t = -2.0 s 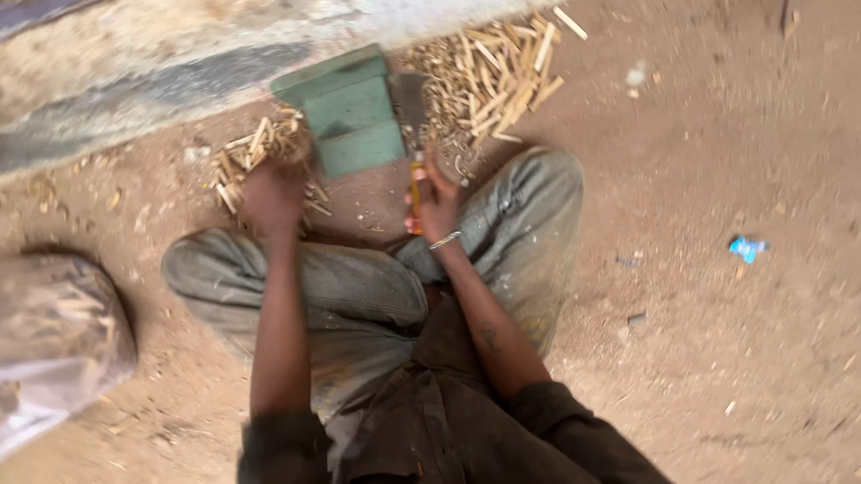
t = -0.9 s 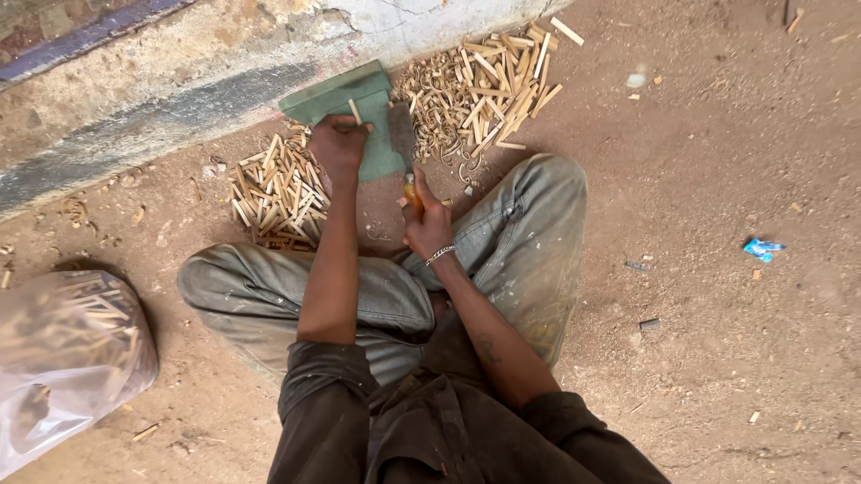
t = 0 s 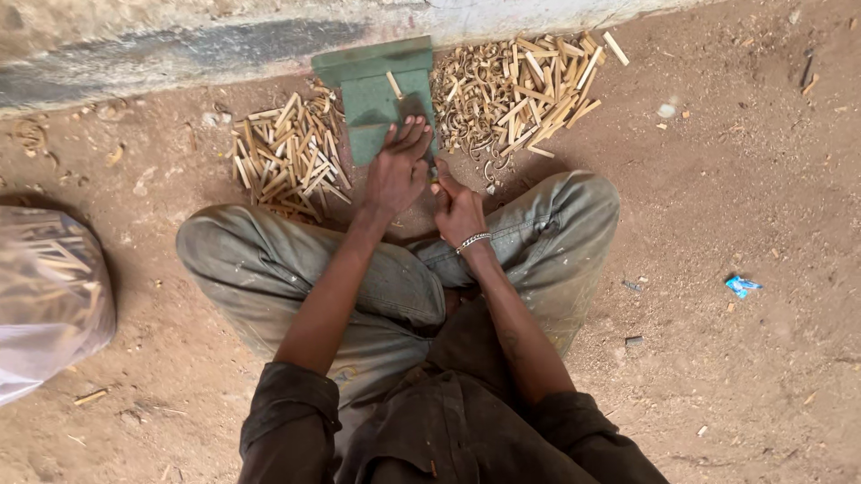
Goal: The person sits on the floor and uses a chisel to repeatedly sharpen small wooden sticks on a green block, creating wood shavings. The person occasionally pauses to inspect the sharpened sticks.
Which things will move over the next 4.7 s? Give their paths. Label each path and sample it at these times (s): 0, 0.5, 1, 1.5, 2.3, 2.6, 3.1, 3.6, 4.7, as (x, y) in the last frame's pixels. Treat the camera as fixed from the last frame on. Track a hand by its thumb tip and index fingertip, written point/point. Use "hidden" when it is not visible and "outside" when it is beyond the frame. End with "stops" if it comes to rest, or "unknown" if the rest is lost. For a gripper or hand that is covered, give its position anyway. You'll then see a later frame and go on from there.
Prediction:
wide chisel with yellow handle: (430, 168) (397, 140) (441, 152) (414, 166) (417, 134) (441, 145) (385, 118) (414, 195) (419, 172)
small wooden stick: hidden hidden hidden hidden hidden hidden hidden (440, 110) (389, 86)
left hand: (414, 161)/(424, 129) (386, 117)/(402, 97) (396, 88)/(386, 87) (408, 148)/(405, 130) (383, 85)/(383, 71) (388, 90)/(388, 80) (463, 115)/(466, 104) (457, 111)/(453, 100) (378, 96)/(380, 95)
right hand: (437, 188)/(436, 156) (394, 156)/(401, 121) (440, 175)/(448, 147) (416, 196)/(419, 162) (420, 149)/(423, 120) (442, 165)/(447, 135) (390, 190)/(397, 166) (401, 188)/(413, 154) (422, 202)/(431, 170)

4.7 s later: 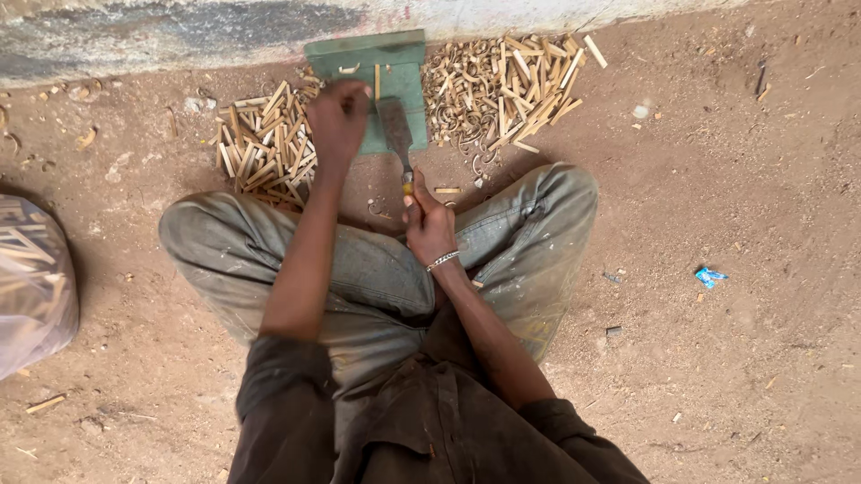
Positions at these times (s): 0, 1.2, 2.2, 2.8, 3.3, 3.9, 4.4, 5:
wide chisel with yellow handle: (406, 167) (410, 173) (416, 172) (415, 167) (411, 164) (410, 150) (428, 135) (433, 143)
left hand: (366, 90)/(368, 90) (386, 97)/(372, 90) (391, 77)/(385, 79) (374, 80)/(378, 82) (418, 168)/(411, 144) (416, 148)/(409, 123) (374, 86)/(377, 71) (377, 91)/(381, 84)
right hand: (409, 197)/(418, 165) (412, 205)/(421, 174) (417, 204)/(427, 172) (417, 201)/(425, 169) (417, 202)/(424, 173) (414, 185)/(411, 163) (430, 157)/(435, 127) (432, 169)/(441, 142)

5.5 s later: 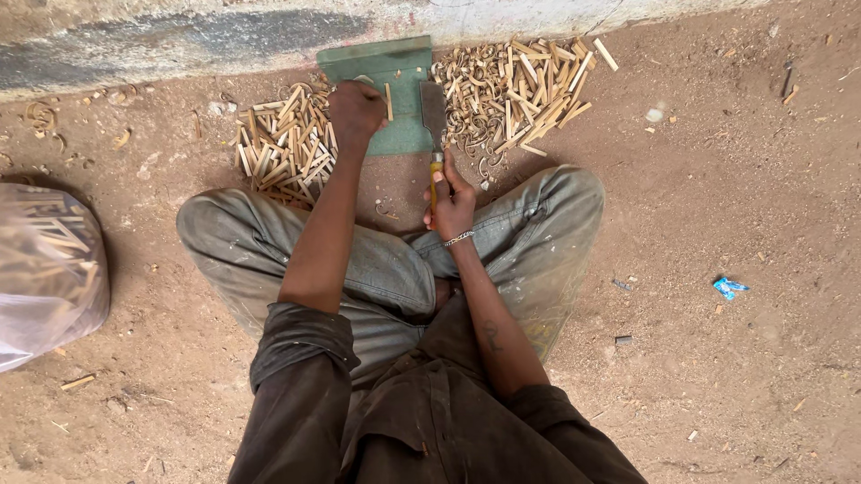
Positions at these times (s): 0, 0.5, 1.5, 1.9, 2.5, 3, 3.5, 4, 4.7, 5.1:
wide chisel with yellow handle: (437, 151) (434, 151) (401, 118) (396, 161) (389, 158) (394, 163) (409, 160) (428, 156) (429, 169) (425, 167)
small wooden stick: hidden hidden hidden hidden hidden hidden (395, 106) (393, 86) (402, 87) (402, 87)
left hand: (377, 97)/(385, 102) (378, 102)/(379, 79) (426, 149)/(436, 130) (512, 143)/(510, 135) (473, 149)/(475, 131) (520, 140)/(532, 134) (392, 111)/(394, 98) (384, 77)/(386, 74) (420, 148)/(412, 131) (419, 144)/(412, 128)
right hand: (436, 175)/(445, 148) (432, 176)/(439, 150) (412, 175)/(428, 144) (403, 181)/(414, 153) (382, 182)/(394, 147) (396, 191)/(407, 154) (411, 198)/(417, 153) (429, 185)/(436, 156) (431, 200)/(436, 169) (426, 194)/(433, 166)

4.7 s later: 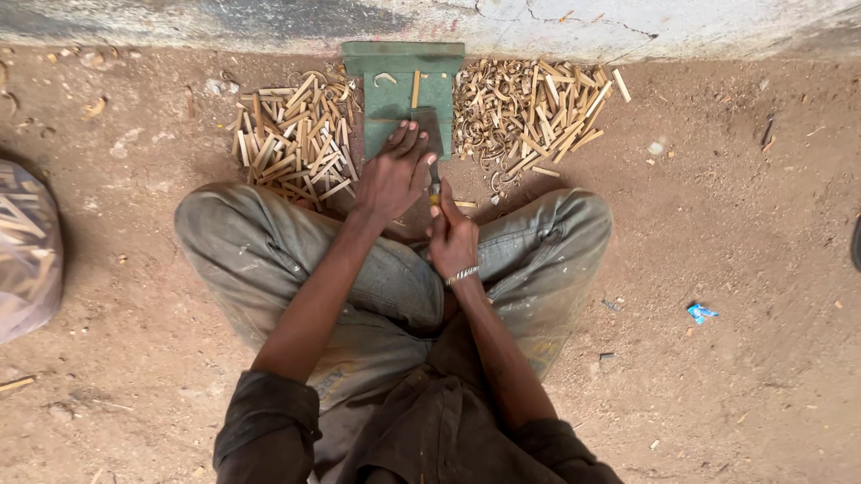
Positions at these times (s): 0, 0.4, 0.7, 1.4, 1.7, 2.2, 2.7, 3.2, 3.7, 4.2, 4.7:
wide chisel with yellow handle: (435, 176) (430, 173) (429, 176) (452, 140) (459, 152) (431, 164) (427, 170) (430, 143) (458, 144) (465, 145) (454, 152)
small wooden stick: (416, 89) (416, 89) (416, 89) (420, 88) (412, 81) (413, 83) (413, 83) (426, 82) (439, 81) (439, 116) (432, 170)
left hand: (428, 154)/(419, 135) (427, 150)/(419, 131) (421, 151)/(418, 132) (403, 88)/(411, 75) (416, 88)/(408, 89) (406, 121)/(410, 112) (424, 150)/(419, 124) (405, 101)/(412, 87) (427, 92)/(428, 77) (427, 124)/(436, 105) (417, 169)/(428, 157)
right hand: (435, 208)/(443, 177) (430, 202)/(439, 174) (429, 206)/(438, 176) (455, 167)/(464, 139) (458, 183)/(468, 154) (433, 195)/(440, 165) (426, 198)/(434, 167) (432, 166)/(440, 141) (458, 166)/(465, 142) (462, 170)/(473, 144) (450, 175)/(462, 148)

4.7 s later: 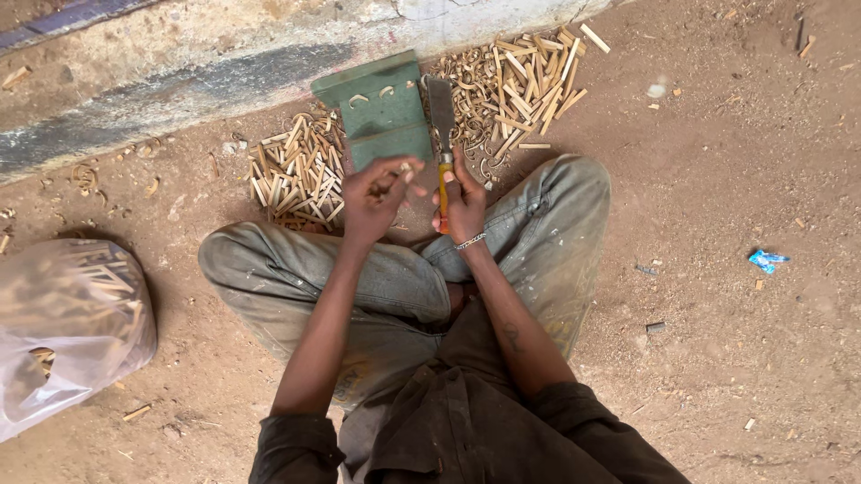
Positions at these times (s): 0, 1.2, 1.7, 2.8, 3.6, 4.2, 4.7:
wide chisel with yellow handle: (447, 151) (398, 132) (393, 172) (435, 158) (453, 150) (417, 177) (423, 176)
small wooden stick: hidden hidden (506, 149) (356, 112) (376, 105) (382, 103) (382, 103)
left hand: (406, 175)/(412, 161) (451, 174)/(455, 158) (486, 168)/(491, 151) (360, 125)/(355, 119) (380, 116)/(374, 112) (421, 177)/(407, 158) (427, 182)/(420, 158)
right hand: (447, 173)/(455, 146) (406, 198)/(415, 163) (393, 204)/(401, 175) (429, 191)/(444, 155) (449, 179)/(462, 145) (428, 209)/(426, 176) (432, 211)/(433, 179)

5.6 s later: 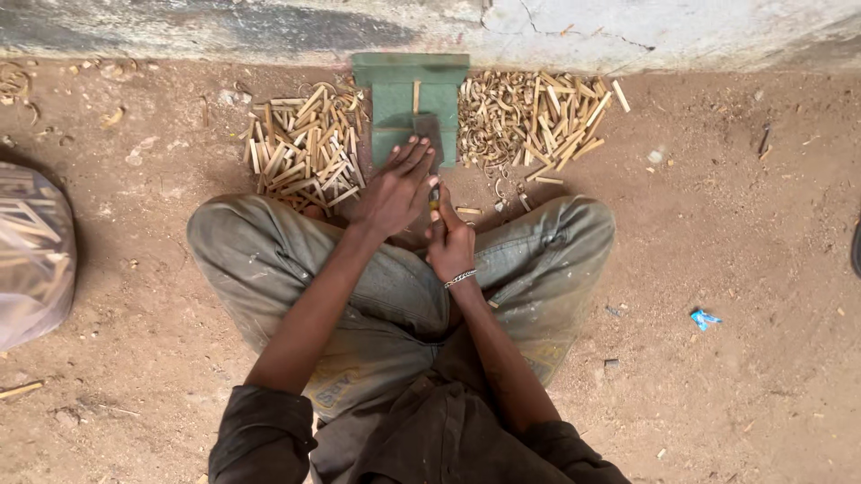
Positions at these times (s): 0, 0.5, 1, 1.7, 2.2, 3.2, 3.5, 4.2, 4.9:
wide chisel with yellow handle: (433, 180) (436, 179) (451, 146) (436, 184) (430, 179) (526, 104) (460, 116) (531, 214) (572, 270)
small wooden stick: (416, 97) (416, 97) (416, 97) (416, 97) (416, 97) (416, 97) (416, 97) (425, 101) (451, 191)
left hand: (428, 180)/(426, 152) (438, 186)/(429, 155) (459, 151)/(454, 121) (437, 179)/(439, 153) (426, 171)/(433, 141) (342, 131)/(354, 124) (336, 146)/(358, 126) (400, 123)/(432, 92) (447, 194)/(438, 168)
right hand: (436, 211)/(442, 179) (438, 218)/(445, 190) (453, 193)/(454, 164) (440, 220)/(446, 191) (429, 220)/(442, 183) (548, 97)/(549, 87) (491, 86)/(500, 79) (628, 217)/(633, 204) (644, 306)/(631, 302)

